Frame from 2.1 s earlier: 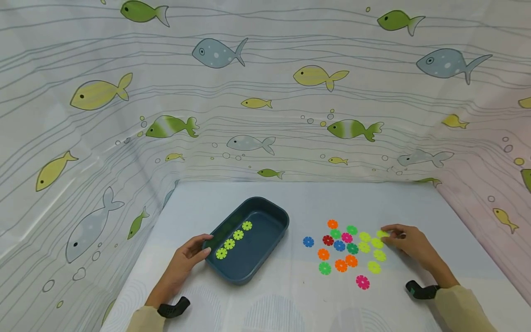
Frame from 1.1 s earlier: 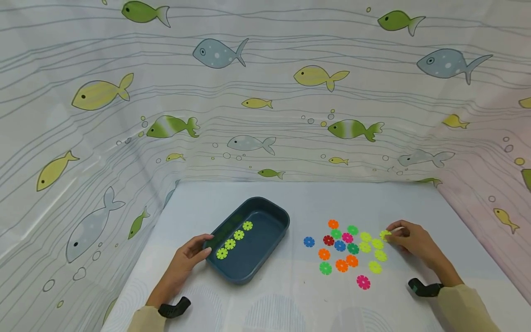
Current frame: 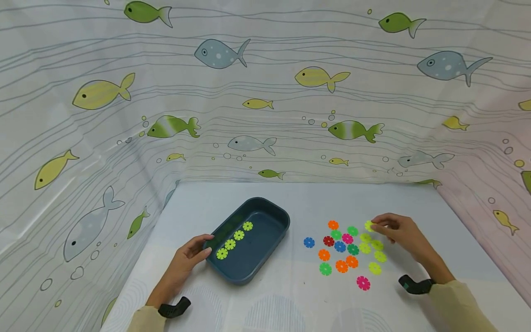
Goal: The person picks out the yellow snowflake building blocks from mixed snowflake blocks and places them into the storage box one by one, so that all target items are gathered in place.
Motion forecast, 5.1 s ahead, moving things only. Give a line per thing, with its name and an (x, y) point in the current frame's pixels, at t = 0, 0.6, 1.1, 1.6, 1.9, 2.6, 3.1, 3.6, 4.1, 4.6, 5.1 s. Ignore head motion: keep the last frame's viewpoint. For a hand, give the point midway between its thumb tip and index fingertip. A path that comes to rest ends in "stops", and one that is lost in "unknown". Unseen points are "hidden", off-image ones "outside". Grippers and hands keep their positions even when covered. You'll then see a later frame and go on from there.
yellow snowflake block: (370, 226) (359, 223) (347, 222) (337, 219) (332, 218) (318, 217) (306, 216) (292, 218) (275, 219) (259, 226) (246, 233)
right hand: (369, 224) (358, 222) (347, 222) (338, 219) (331, 218) (317, 216) (303, 216) (289, 218) (271, 219) (255, 226) (241, 231)

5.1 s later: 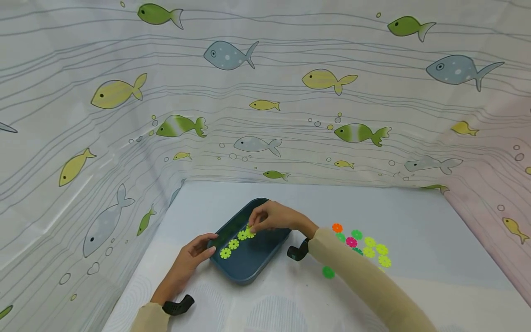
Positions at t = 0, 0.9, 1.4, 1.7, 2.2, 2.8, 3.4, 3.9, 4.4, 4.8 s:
yellow snowflake block: (251, 232) (234, 244) (233, 252) (232, 260) stops
right hand: (245, 231) (228, 241) (226, 249) (226, 257) (223, 259) (218, 242) (233, 237) (253, 232) (269, 230) (286, 230)

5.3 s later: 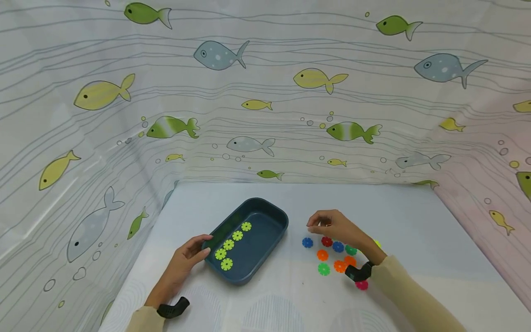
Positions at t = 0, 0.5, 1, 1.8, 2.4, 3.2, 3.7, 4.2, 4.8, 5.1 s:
yellow snowflake block: (378, 257) (378, 257) (378, 257) (378, 257) (378, 255) (379, 256) (378, 253) (373, 249) (364, 241) (361, 239)
right hand: (305, 230) (328, 235) (350, 239) (375, 254) (375, 259) (377, 258) (375, 252) (371, 247) (363, 240) (360, 237)

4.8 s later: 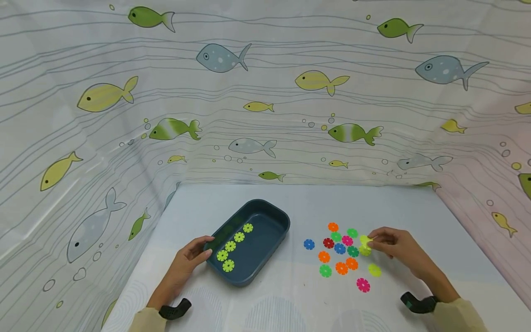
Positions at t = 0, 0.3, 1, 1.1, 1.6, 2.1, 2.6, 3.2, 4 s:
yellow snowflake block: (366, 243) (363, 240) (353, 236) (351, 235) (345, 234) (336, 231) (323, 226) (308, 224) (287, 224)
right hand: (365, 241) (362, 239) (352, 235) (350, 235) (343, 233) (333, 231) (322, 226) (306, 223) (285, 223)

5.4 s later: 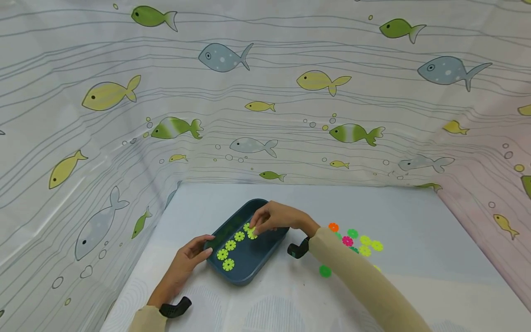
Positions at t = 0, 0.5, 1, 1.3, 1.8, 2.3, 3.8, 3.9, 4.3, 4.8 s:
yellow snowflake block: (252, 233) (248, 240) (239, 244) (235, 241) (236, 250) (236, 254) stops
right hand: (248, 232) (242, 239) (233, 242) (229, 240) (229, 248) (229, 252) (250, 229) (253, 229) (267, 229) (285, 228)

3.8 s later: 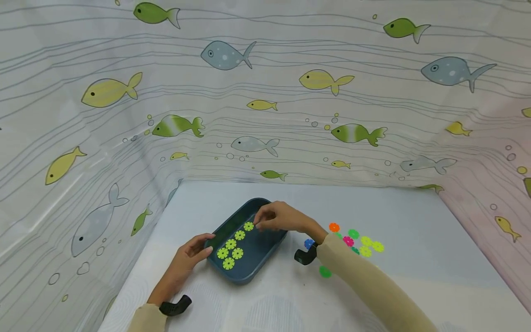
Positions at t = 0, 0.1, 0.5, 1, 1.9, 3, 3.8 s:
right hand: (251, 228) (253, 227) (268, 228) (286, 227) (330, 237) (374, 246) (374, 249)

